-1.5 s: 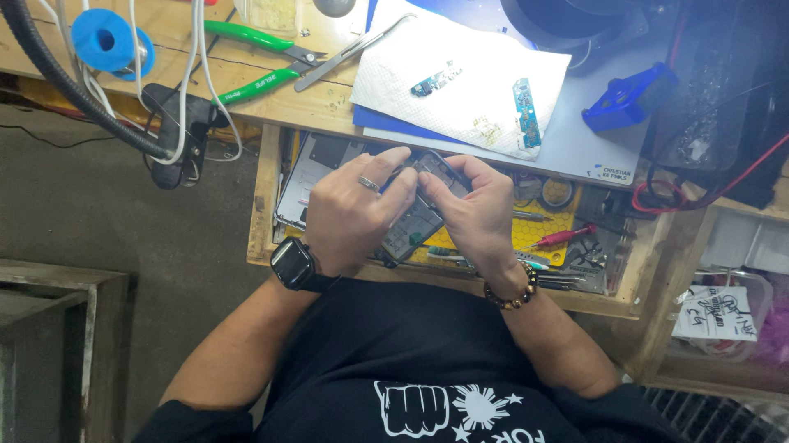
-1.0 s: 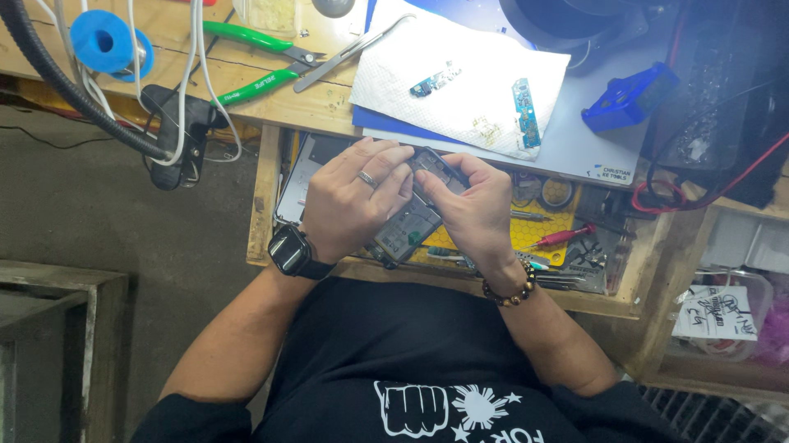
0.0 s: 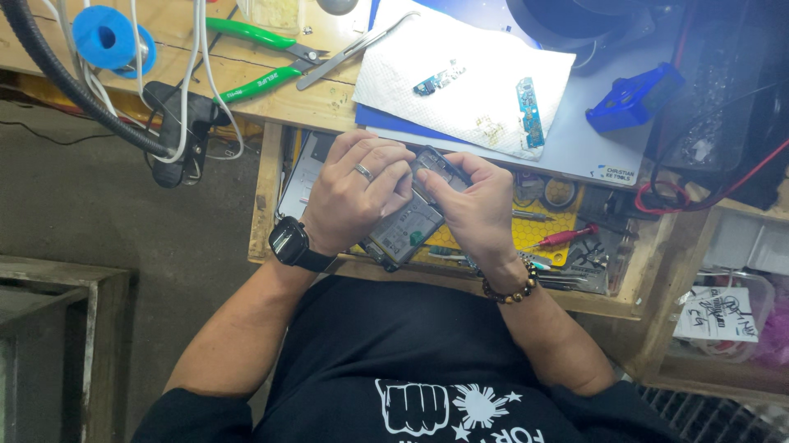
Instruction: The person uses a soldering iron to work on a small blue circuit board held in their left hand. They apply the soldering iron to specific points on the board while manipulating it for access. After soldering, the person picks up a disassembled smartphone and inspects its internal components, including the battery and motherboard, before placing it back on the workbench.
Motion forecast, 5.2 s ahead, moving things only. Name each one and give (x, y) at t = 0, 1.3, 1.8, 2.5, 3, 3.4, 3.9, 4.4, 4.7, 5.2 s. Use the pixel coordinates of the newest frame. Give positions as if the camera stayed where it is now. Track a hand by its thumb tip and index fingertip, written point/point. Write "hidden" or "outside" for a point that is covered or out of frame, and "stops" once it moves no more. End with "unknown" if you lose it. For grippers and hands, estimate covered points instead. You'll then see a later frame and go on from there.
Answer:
disassembled smartphone frame: (414, 215) (340, 191) (346, 204) stops
long blue circuit board: (530, 113) (530, 113) (530, 113) (458, 209) (429, 236) stops
small blue and silver circuit board: (439, 80) (439, 80) (439, 80) (439, 80) (428, 72) (476, 166) (460, 238) stops
tiny phone component: hidden (301, 111) hidden hidden (411, 58) (414, 62) (460, 92) (485, 89) (468, 86) (465, 89)
left hand: (405, 176)/(407, 167) (286, 118)/(299, 114) (342, 105)/(352, 98) (405, 68)/(410, 65) (403, 62)/(404, 51) (399, 69)/(403, 56) (447, 96)/(450, 86) (449, 98)/(431, 52) (458, 81)/(465, 83) (461, 100)/(453, 112)
right hand: (421, 173)/(422, 168) (365, 186)/(378, 151) (466, 140)/(471, 134) (459, 219)/(467, 201) (432, 85)/(430, 53) (462, 174)/(458, 160) (483, 99)/(494, 79) (489, 77)/(497, 67) (475, 92)/(485, 82) (472, 78)/(466, 65)

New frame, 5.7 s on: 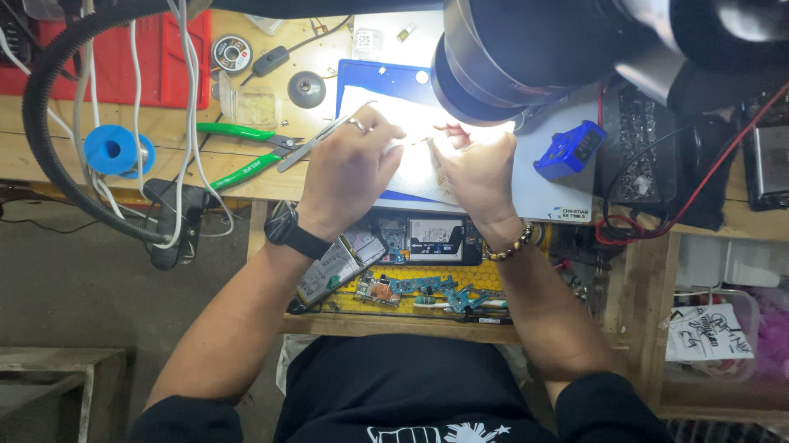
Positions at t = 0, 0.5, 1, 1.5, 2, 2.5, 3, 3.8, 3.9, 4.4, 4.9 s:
left hand: (400, 149)/(402, 140) (400, 168)/(405, 158) (402, 167)/(406, 153) (396, 166)/(406, 150) (409, 159)/(411, 151) (418, 141)/(422, 132) (421, 146)/(423, 139) (428, 139)/(419, 126) (428, 139)/(421, 126) (433, 134)/(428, 124) (434, 132)/(432, 120)
right hand: (425, 128)/(432, 112) (446, 143)/(451, 132) (435, 166)/(430, 141) (434, 169)/(426, 141) (431, 158)/(426, 130) (442, 147)/(450, 140) (445, 151)/(452, 147) (448, 152)/(457, 144) stops

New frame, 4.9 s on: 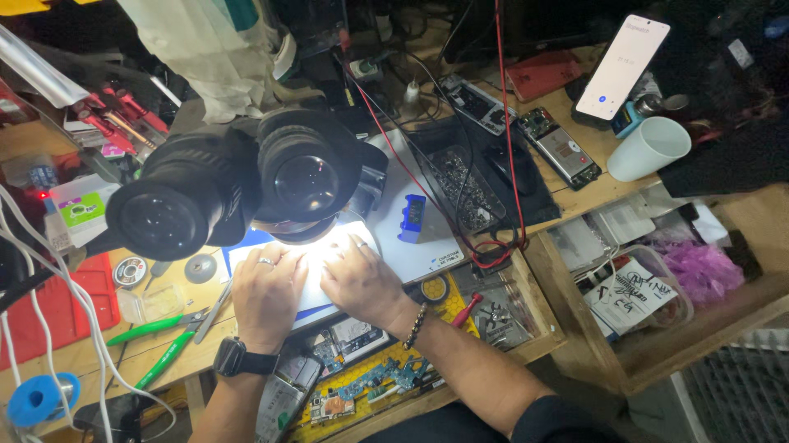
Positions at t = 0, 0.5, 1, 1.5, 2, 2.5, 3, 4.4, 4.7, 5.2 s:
silver precision knife: hidden hidden hidden hidden hidden hidden (406, 322) (406, 322) (412, 330) (446, 321)
left hand: (304, 263)/(298, 255) (304, 265)/(297, 256) (293, 273)/(288, 271) (290, 275)/(288, 266) (287, 274)/(287, 266) (293, 275)/(289, 274) (295, 277)/(290, 275) (291, 288)/(288, 282) (290, 289)/(289, 282) (298, 276)/(291, 273)
right hand: (321, 272)/(327, 266) (319, 271)/(320, 256) (320, 284)/(326, 278) (302, 276)/(296, 252) (303, 272)/(301, 249) (356, 290)/(353, 282) (454, 301)/(450, 295) (422, 326)/(422, 319) (433, 326)/(435, 326) (449, 316)/(445, 309)

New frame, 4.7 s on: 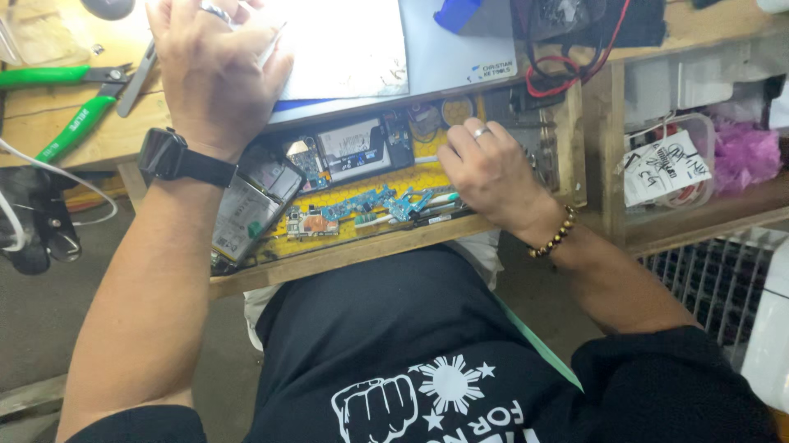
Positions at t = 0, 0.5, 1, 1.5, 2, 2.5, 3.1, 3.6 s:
silver precision knife: (432, 159) (497, 153) outside outside (345, 0) outside (366, 6) (371, 3)
left hand: (266, 62)/(265, 51) (280, 41)/(268, 32) (274, 33)/(264, 23) (277, 31)/(267, 22) (278, 32)/(270, 23) (276, 30)/(267, 23) (272, 3)/outside (277, 19)/(269, 18)
right hand: (454, 161)/(457, 162) (492, 149)/(489, 138) outside outside outside outside (320, 16)/(334, 5) (308, 13)/outside

